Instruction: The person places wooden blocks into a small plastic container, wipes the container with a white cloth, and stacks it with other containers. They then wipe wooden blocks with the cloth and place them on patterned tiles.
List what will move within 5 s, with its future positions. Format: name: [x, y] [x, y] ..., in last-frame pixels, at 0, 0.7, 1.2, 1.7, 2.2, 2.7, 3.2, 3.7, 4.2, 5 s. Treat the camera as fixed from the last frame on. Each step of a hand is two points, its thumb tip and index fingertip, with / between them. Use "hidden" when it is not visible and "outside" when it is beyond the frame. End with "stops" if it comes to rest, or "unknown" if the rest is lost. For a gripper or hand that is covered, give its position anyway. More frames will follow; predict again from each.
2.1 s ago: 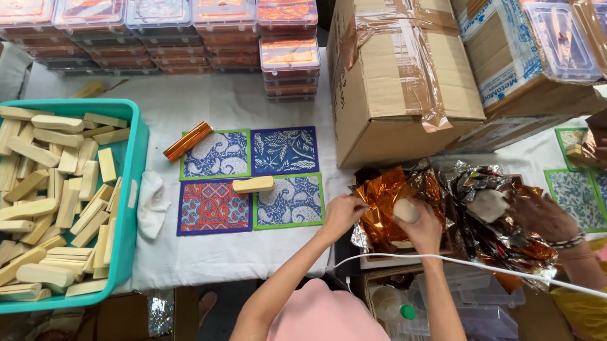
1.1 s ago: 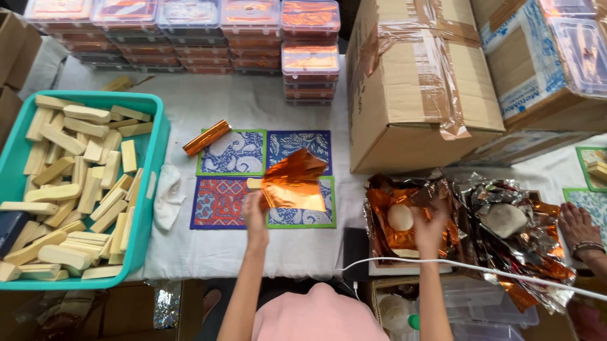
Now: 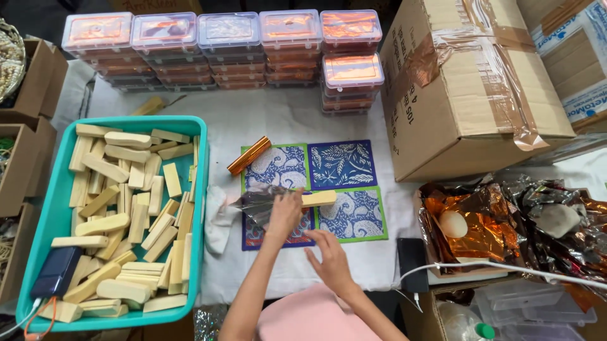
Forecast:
copper and silver foil sheet: [266, 204] [265, 206] [295, 191] [306, 182] stops
small stack of wooden blocks: [318, 199] [311, 199] [337, 193] [314, 206] [308, 211] [313, 210] stops
left hand: [299, 210]/[300, 188] [285, 229]/[273, 213] [301, 218]/[300, 200] [298, 198]/[295, 192] [303, 220]/[296, 202] [303, 222]/[296, 201] [297, 217]/[295, 195] [298, 222]/[294, 200] [303, 230]/[304, 227] [302, 219]/[300, 203]
right hand: [306, 251]/[307, 232] [319, 207]/[312, 186] [337, 204]/[343, 188] [323, 213]/[319, 198] [316, 224]/[311, 199] [323, 223]/[320, 200] [325, 216]/[320, 194] [321, 221]/[320, 199] stops

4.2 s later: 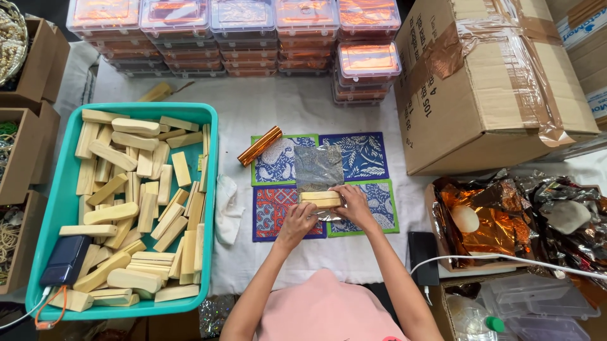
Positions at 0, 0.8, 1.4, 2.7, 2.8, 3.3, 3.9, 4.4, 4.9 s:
copper and silver foil sheet: [319, 179] [320, 175] [316, 184] [316, 180] [315, 179] [316, 179] [317, 180] [317, 191] [316, 192]
left hand: [313, 222]/[314, 218] [312, 210]/[311, 194] [311, 204]/[307, 199] [321, 206]/[319, 192] [317, 210]/[318, 191] [309, 203]/[316, 181] [310, 201]/[311, 178] [309, 212]/[308, 191] [321, 215]/[315, 214]
right hand: [332, 212]/[330, 190] [331, 210]/[328, 188] [331, 204]/[330, 194] [330, 210]/[325, 191] [331, 209]/[325, 190] [330, 201]/[323, 180] [330, 198]/[325, 178] [332, 208]/[326, 187] [332, 210]/[329, 192]

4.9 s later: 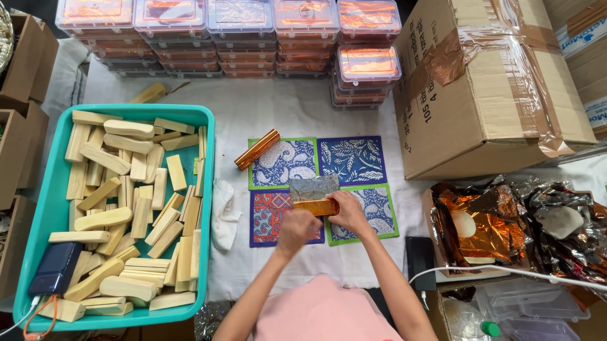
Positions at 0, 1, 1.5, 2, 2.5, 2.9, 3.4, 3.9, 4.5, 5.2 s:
copper and silver foil sheet: [315, 198] [321, 200] [322, 195] [323, 197] [325, 199] [328, 203] [323, 202] stops
left hand: [319, 222]/[314, 221] [304, 191]/[298, 182] [311, 182]/[303, 179] [318, 198]/[315, 175] [317, 199]/[310, 169] [314, 204]/[318, 198] [313, 212]/[320, 200] [313, 208]/[317, 200] [312, 214]/[313, 197] [311, 214]/[311, 197]
right hand: [331, 217]/[328, 199] [337, 217]/[331, 199] [336, 211]/[333, 192] [335, 212]/[333, 192] [334, 200]/[342, 171] [345, 202]/[339, 196] [342, 204]/[337, 196] [338, 206]/[334, 195] [335, 203]/[334, 193] [327, 213]/[326, 185]

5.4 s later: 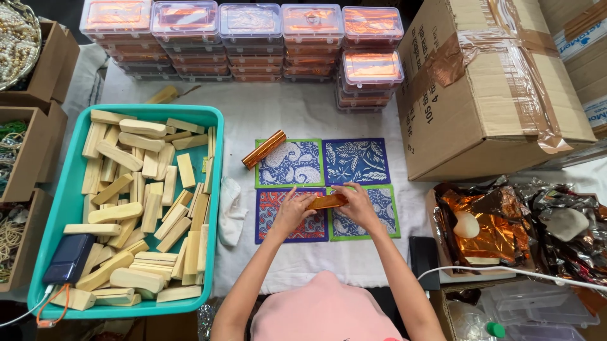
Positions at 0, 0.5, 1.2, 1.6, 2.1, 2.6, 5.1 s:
copper and silver foil sheet: [326, 202] [325, 199] [295, 177] [278, 162] [269, 156] [271, 156] [275, 152]
left hand: [315, 212]/[316, 194] [313, 209]/[314, 191] [283, 179]/[278, 175] [262, 162]/[249, 161] [254, 155]/[227, 161] [254, 165]/[235, 170] [344, 218]/[333, 199]
right hand: [338, 210]/[331, 186] [337, 211]/[331, 190] [307, 174]/[302, 162] [285, 157]/[289, 136] [274, 148]/[284, 126] [288, 147]/[305, 136] unknown

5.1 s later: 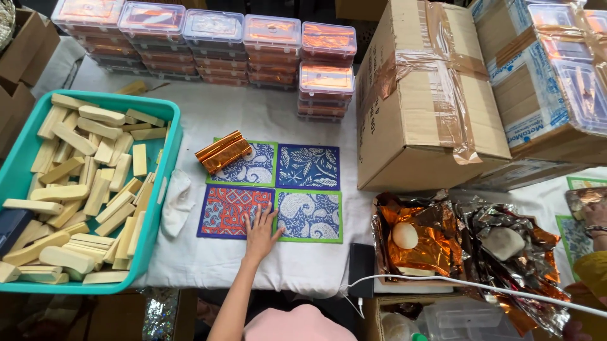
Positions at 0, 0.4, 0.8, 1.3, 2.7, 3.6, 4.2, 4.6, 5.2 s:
clear plastic hinged container: hidden hidden [369, 316] [189, 171] [209, 163] [226, 151] [226, 165] stops
left hand: [283, 227]/[275, 208] [284, 228]/[275, 209] [283, 229]/[274, 210] [258, 239]/[256, 225] [152, 217]/[125, 217] [247, 180]/[246, 177] [261, 187]/[257, 177] [254, 196]/[254, 186] [256, 166]/[248, 160]

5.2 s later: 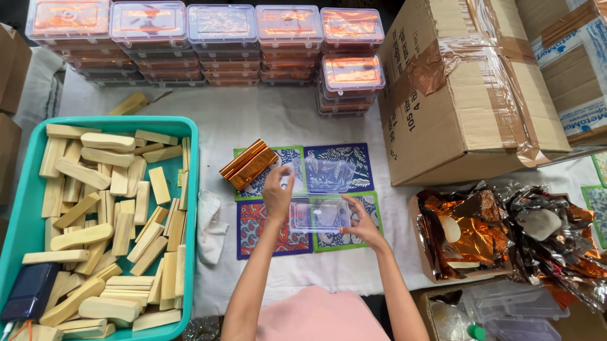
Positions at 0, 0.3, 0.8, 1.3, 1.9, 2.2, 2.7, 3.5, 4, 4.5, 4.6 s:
clear plastic hinged container: [320, 210] [315, 196] [302, 193] [301, 213] [300, 260] [301, 267] [333, 283] stops
white cloth: [211, 227] [211, 227] [211, 227] [211, 227] [209, 220] [213, 216] [301, 208] [313, 210] [320, 202] [310, 199] [303, 205]
left hand: [295, 176]/[284, 170] [299, 201]/[289, 178] [289, 188]/[281, 168] [238, 230]/[229, 216] [226, 234]/[211, 226] [231, 222]/[220, 212] [290, 205]/[290, 192] [300, 208]/[306, 207] [313, 202]/[316, 207] [291, 191]/[302, 194] [300, 194]/[304, 193]
right hand: [338, 232]/[343, 196] [335, 224]/[338, 196] [337, 194]/[337, 178] [318, 211]/[327, 192] [321, 220]/[327, 199] [321, 220]/[325, 205] [318, 211]/[316, 194] [340, 204]/[337, 190] [332, 210]/[327, 200] [313, 233]/[311, 199] [318, 234]/[310, 200]

